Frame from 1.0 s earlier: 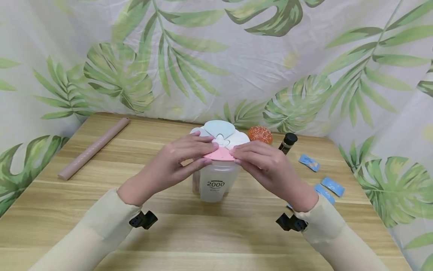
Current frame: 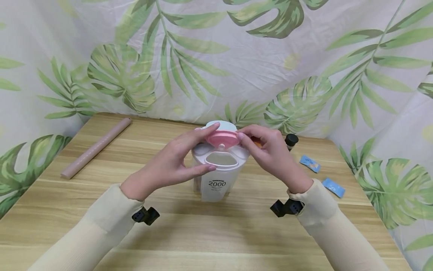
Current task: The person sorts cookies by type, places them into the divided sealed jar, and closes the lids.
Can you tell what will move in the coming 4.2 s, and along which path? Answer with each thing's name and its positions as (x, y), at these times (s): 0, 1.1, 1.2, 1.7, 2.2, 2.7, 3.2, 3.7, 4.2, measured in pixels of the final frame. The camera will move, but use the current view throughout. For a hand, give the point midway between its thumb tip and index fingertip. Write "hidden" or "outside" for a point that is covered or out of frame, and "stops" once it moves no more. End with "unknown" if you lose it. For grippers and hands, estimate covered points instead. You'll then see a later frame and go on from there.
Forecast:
blue cookie packet: (311, 163) (311, 163) (311, 163) (311, 163) (306, 162) (306, 161) (309, 164) (315, 159) (300, 150)
right hand: (228, 139) (275, 145) (283, 147) (302, 159) (302, 159) (302, 160) (306, 162) (311, 156) (305, 148)

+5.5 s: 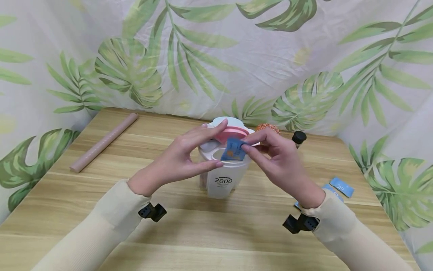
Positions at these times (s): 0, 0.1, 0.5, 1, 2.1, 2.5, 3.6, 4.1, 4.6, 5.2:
blue cookie packet: (234, 150) (231, 154) (227, 159) (228, 161) hidden hidden hidden hidden hidden hidden
blue cookie packet: (298, 205) (298, 205) (298, 205) (298, 205) (298, 205) (298, 205) (306, 202) (307, 190) (297, 170) (268, 145)
right hand: (236, 150) (231, 154) (227, 164) (227, 166) (273, 159) (291, 180) (296, 197) (299, 183) (290, 164) (266, 140)

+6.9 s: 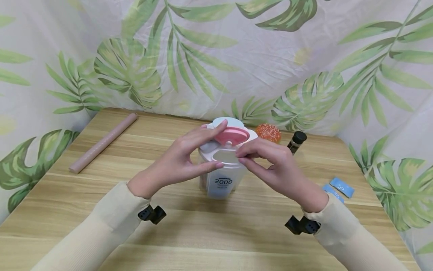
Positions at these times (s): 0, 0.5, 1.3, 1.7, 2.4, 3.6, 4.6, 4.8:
blue cookie packet: (342, 187) (342, 187) (342, 187) (339, 184) (346, 188) (300, 159) (241, 151) (236, 154)
right hand: (232, 160) (282, 154) (333, 178) (329, 181) (337, 181) (292, 151) (242, 149) (236, 152)

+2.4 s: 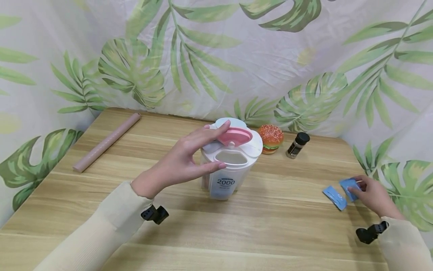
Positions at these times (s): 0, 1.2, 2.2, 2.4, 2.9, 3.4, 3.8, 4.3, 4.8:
blue cookie packet: (350, 189) (309, 160) (245, 151) (240, 154) (232, 158) hidden hidden hidden hidden
right hand: (341, 182) (295, 152) (245, 149) (239, 152) (232, 162) (229, 167) (229, 167) (273, 157) (313, 169)

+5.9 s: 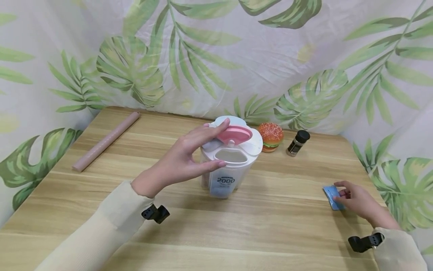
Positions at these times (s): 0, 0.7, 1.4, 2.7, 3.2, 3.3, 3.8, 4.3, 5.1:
blue cookie packet: (334, 197) (334, 199) (309, 165) (234, 151) (226, 161) (225, 163) hidden hidden hidden
right hand: (324, 189) (323, 189) (299, 158) (238, 152) (230, 165) (231, 166) (230, 166) (244, 136) (237, 137)

